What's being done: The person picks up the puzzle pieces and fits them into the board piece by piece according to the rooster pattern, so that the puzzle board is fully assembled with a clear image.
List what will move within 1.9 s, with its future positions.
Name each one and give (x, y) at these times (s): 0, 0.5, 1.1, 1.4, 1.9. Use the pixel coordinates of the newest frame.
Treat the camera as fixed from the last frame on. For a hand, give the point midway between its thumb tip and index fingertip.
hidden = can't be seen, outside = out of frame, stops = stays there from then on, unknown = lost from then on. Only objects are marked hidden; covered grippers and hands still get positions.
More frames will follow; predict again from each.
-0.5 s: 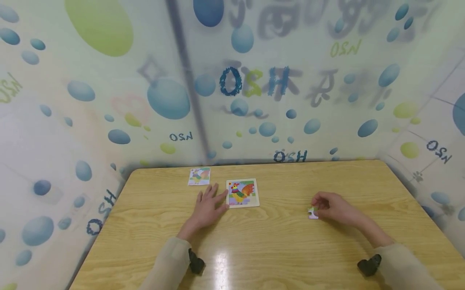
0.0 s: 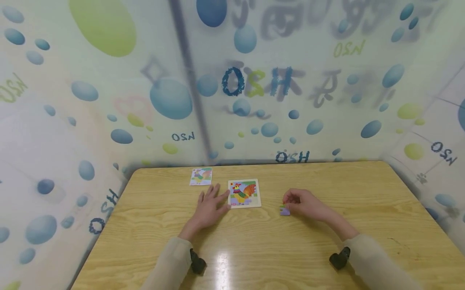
small purple and green puzzle piece: (285, 210) (258, 199) (252, 198) (252, 199) hidden
right hand: (281, 204) (257, 195) (250, 196) (250, 197) unknown

